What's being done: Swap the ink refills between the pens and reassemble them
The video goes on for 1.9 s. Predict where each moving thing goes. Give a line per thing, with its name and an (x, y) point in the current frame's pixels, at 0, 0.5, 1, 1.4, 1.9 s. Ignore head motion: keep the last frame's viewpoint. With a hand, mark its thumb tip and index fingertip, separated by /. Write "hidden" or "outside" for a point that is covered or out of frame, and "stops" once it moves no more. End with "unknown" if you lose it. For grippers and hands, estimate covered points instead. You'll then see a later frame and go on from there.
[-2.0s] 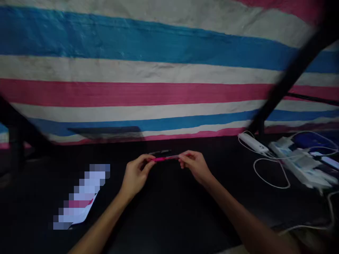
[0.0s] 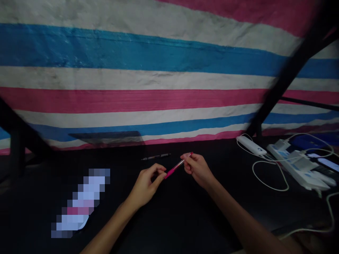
pink pen: (178, 165) (179, 165) (184, 157) (185, 158) (188, 159)
left hand: (165, 173)/(167, 174) (166, 174)/(167, 179) (171, 181)/(169, 171) (167, 177)/(166, 174) (166, 175)/(165, 173)
right hand: (184, 155)/(183, 159) (187, 154)/(183, 159) (197, 131)/(189, 148) (190, 133)/(191, 146) (192, 132)/(193, 146)

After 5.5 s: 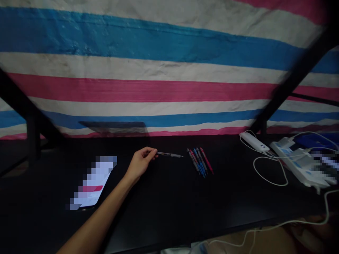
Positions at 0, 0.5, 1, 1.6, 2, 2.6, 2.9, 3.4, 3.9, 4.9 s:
black pen with gray grip: (168, 155) (167, 157) (166, 149) (154, 157) (168, 160) (168, 167) (171, 156) (174, 155) (174, 153) (173, 152)
left hand: (157, 151)/(158, 153) (157, 151)/(157, 155) (159, 155)/(154, 158) (167, 161)/(166, 157) (165, 162)/(165, 159) (163, 164)/(160, 169) (164, 161)/(164, 154) (160, 155)/(160, 162) (161, 155)/(162, 154) (157, 151)/(158, 162)

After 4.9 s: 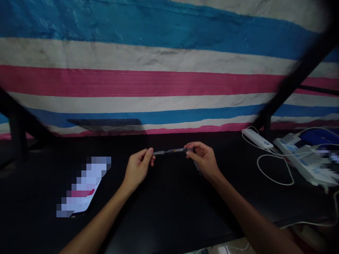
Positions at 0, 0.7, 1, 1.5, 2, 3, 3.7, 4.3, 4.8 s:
black pen with gray grip: (171, 151) (172, 143) (173, 146) (175, 154) (172, 151) (171, 155) (176, 156) (180, 154) (184, 147)
left hand: (153, 150)/(154, 161) (152, 150)/(152, 146) (155, 151)/(155, 148) (160, 157)/(159, 154) (158, 155)/(158, 152) (157, 155)/(158, 153) (163, 158)/(164, 167) (169, 164)/(167, 170) (169, 168)/(167, 164)
right hand: (188, 153)/(189, 148) (199, 141)/(200, 138) (196, 143)/(195, 140) (189, 146)/(190, 158) (186, 151)/(184, 150) (184, 152)/(184, 161) (190, 148)/(190, 155) (190, 145)/(187, 151) (194, 122)/(187, 136)

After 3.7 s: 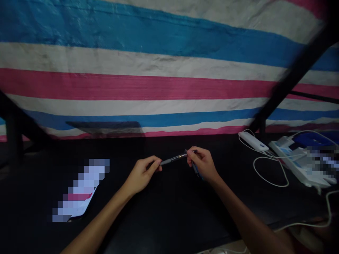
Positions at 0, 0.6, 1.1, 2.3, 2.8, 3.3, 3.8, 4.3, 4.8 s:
pink pen: hidden hidden hidden hidden (206, 161) (206, 161) (197, 157) (196, 160) (191, 160)
black pen with gray grip: (174, 159) (179, 156) (183, 150) (180, 152) (160, 164) (172, 169) (186, 181) (182, 173) (183, 171)
bunch of blue and dark pens: (196, 164) (196, 164) (196, 164) (196, 164) (196, 164) (196, 164) (190, 162) (190, 162) (186, 166)
left hand: (161, 161)/(163, 170) (167, 167)/(166, 173) (168, 171)/(165, 167) (165, 166)/(165, 164) (166, 162)/(165, 166) (178, 157)/(173, 165) (192, 180)/(196, 168) (180, 165)/(179, 160) (189, 175)/(190, 155)
right hand: (188, 151)/(188, 158) (188, 148)/(186, 154) (192, 125)/(186, 139) (185, 130)/(179, 141) (173, 156)/(171, 149) (211, 159)/(210, 153) (195, 161)/(192, 156) (193, 166)/(192, 154) (191, 162)/(184, 160)

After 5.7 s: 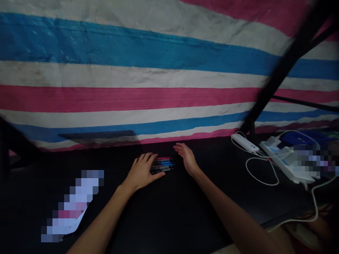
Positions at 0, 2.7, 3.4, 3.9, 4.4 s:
left hand: (164, 172)/(159, 155) (158, 177)/(158, 158) (158, 170)/(161, 157) (158, 170)/(159, 157) (150, 167)/(148, 161)

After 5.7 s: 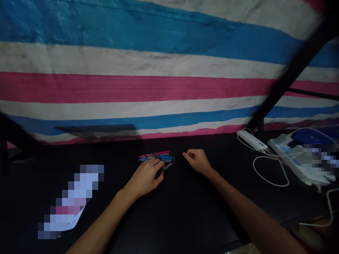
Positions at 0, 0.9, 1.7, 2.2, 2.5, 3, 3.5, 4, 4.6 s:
black pen with gray grip: (165, 169) (169, 160) (167, 156) (168, 158) (169, 160) (170, 161) (172, 165) stops
left hand: (163, 172)/(165, 171) (163, 163)/(160, 159) (157, 160)/(153, 156) (157, 161)/(156, 157) (160, 163)/(160, 159) (162, 164)/(159, 164) (163, 168)/(160, 172) (163, 171)/(161, 173) (161, 167)/(159, 170)
right hand: (185, 153)/(190, 161) (177, 162)/(176, 163) (183, 155)/(183, 158) (184, 154)/(185, 164) (183, 155)/(185, 167) (183, 156)/(187, 167) (184, 160)/(188, 169) (187, 164)/(189, 170) (185, 156)/(188, 172)

